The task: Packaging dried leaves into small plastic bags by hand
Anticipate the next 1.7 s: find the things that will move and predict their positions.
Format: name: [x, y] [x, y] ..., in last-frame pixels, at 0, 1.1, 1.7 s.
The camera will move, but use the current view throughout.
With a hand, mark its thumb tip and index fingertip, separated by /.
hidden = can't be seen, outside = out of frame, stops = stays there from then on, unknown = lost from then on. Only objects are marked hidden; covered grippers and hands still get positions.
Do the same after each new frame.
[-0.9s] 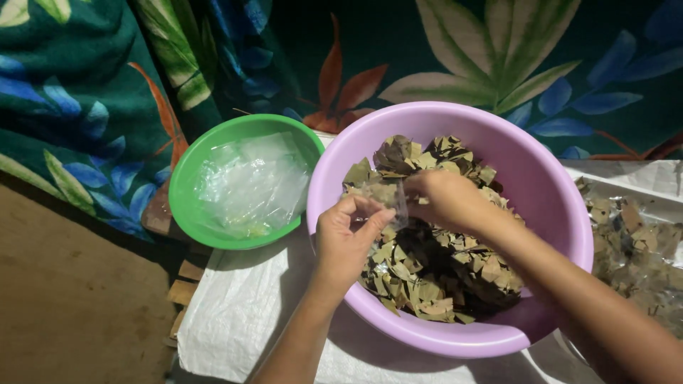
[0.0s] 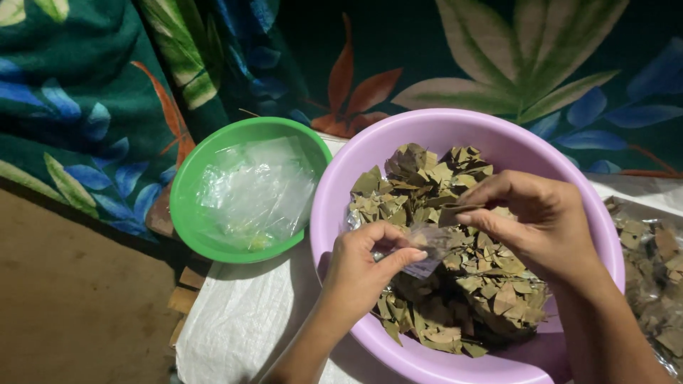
pinch of dried leaves: [457, 213] [453, 218] [435, 230]
left hand: [423, 254]/[413, 249] [411, 248]/[411, 242] [410, 243]/[408, 237]
right hand: [460, 221]/[465, 210] [460, 226]/[466, 215] [441, 236]/[444, 234]

